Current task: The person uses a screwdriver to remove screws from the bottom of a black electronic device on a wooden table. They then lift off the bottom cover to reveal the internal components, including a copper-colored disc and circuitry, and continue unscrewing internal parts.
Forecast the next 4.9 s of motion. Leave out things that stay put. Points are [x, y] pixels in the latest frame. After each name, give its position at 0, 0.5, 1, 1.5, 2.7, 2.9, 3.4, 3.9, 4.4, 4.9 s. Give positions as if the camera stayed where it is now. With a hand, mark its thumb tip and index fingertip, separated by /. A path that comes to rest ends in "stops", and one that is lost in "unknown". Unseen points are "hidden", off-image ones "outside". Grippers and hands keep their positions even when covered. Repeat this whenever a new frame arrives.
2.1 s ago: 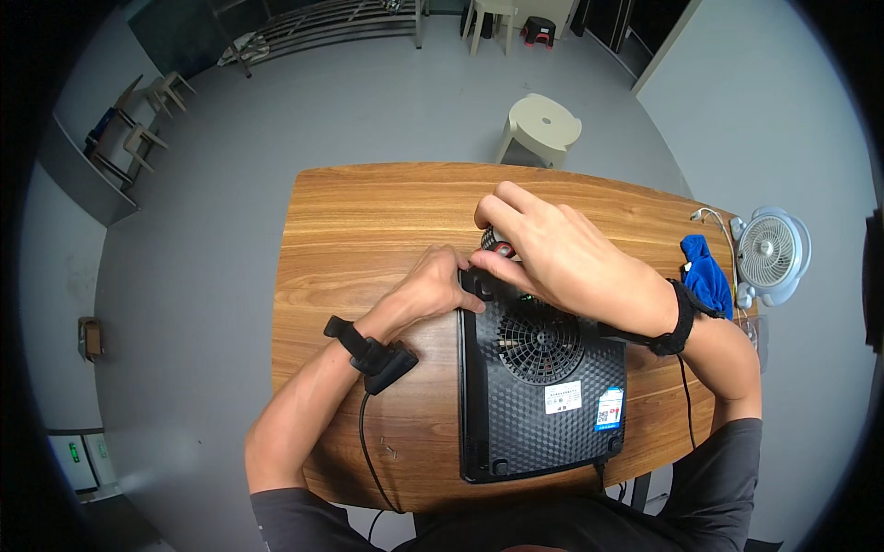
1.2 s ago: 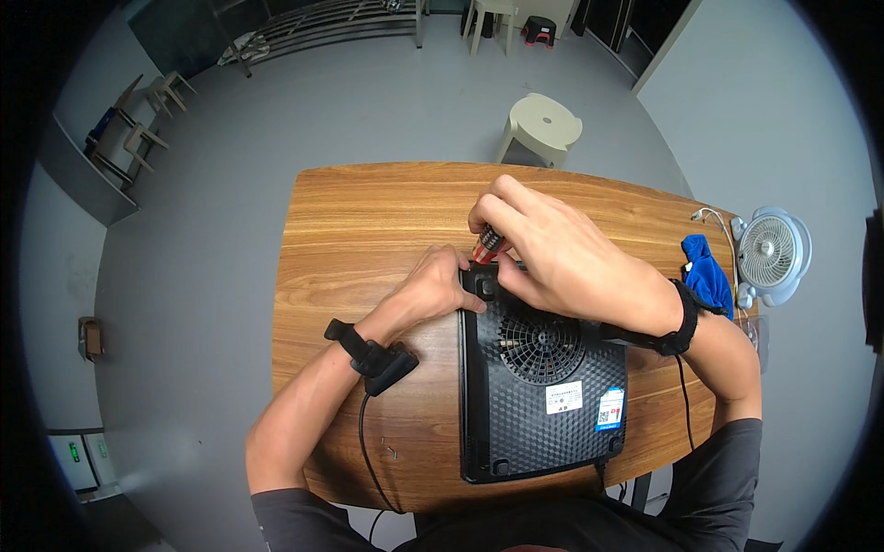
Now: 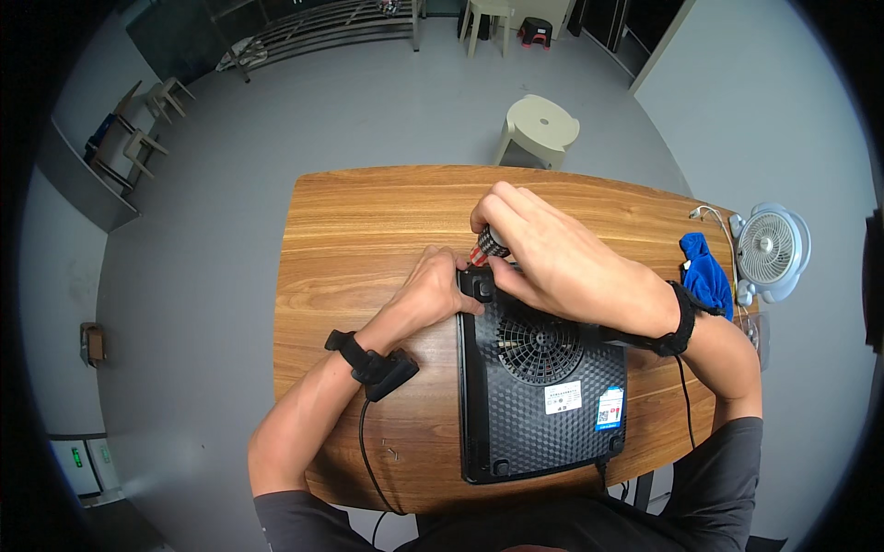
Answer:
right hand: [498, 258]/[497, 230] [495, 266]/[493, 238] [492, 273]/[483, 242] [493, 271]/[483, 244] [481, 270]/[475, 243] [489, 263]/[481, 235] [494, 265]/[487, 237] [488, 267]/[484, 236] [487, 259]/[487, 228] [490, 256]/[495, 227]

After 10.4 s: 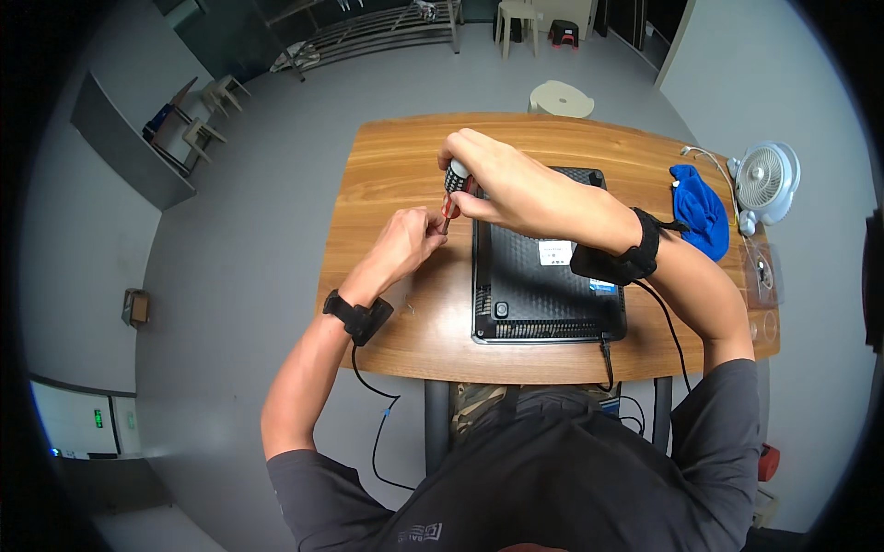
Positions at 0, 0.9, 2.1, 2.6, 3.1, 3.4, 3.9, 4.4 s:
screwdriver with stars-and-stripes handle: [453, 197] [508, 230] [636, 200] [659, 225] [645, 236] [641, 245] [649, 244] [654, 255]
small metal screw: [443, 236] [392, 289] hidden hidden hidden hidden hidden [397, 278]
left hand: [438, 238]/[432, 235] [388, 291]/[384, 290] [449, 245]/[438, 241] [434, 254]/[427, 251] [488, 253]/[465, 231] [452, 256]/[440, 248] [443, 249]/[432, 238] [483, 276]/[471, 251]
right hand: [463, 196]/[457, 169] [517, 230]/[516, 199] [653, 217]/[668, 206] [669, 242]/[679, 230] [648, 258]/[651, 241] [641, 269]/[646, 251] [636, 253]/[647, 227] [590, 194]/[599, 163]

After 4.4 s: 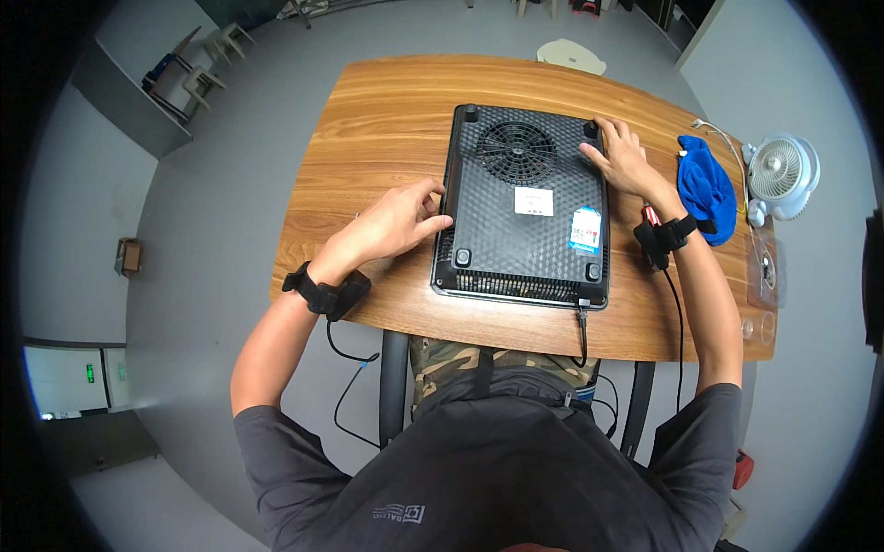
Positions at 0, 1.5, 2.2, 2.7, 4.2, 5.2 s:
black cooker bottom housing with copper coil: [526, 201] [524, 199] [528, 198] [536, 193] [461, 143] [439, 144]
left hand: [449, 219]/[441, 192] [471, 253]/[436, 193] [461, 252]/[436, 201] [456, 247]/[443, 198] [489, 95]/[447, 54] [318, 114]/[337, 84]
right hand: [584, 147]/[598, 117] [566, 126]/[580, 123] [568, 123]/[586, 125] [570, 103]/[590, 98] [523, 130]/[525, 140] [510, 160]/[520, 163]

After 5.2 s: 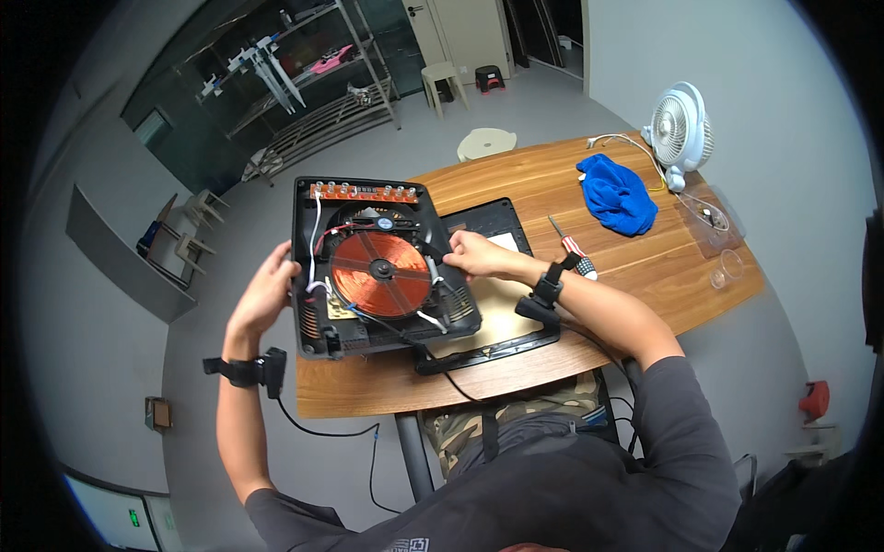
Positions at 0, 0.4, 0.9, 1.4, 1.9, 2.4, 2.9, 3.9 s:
screwdriver with stars-and-stripes handle: [572, 250] [572, 250] [572, 250] [572, 250] [572, 250] [572, 250] [563, 247] [481, 256]
black cooker bottom housing with copper coil: [378, 265] [457, 273] [467, 278] stops
left hand: [296, 267]/[303, 243] [389, 291]/[390, 268] [405, 304]/[404, 291] [407, 300]/[403, 286] [404, 306]/[403, 286] [409, 310]/[403, 288] [407, 312]/[402, 291] [428, 297]/[420, 278]
right hand: [441, 257]/[451, 256] [522, 253]/[528, 247] [531, 258]/[539, 250] [532, 263]/[538, 260] [527, 266]/[538, 271] [582, 279]/[594, 260] [582, 279]/[590, 258] [524, 249]/[537, 244]

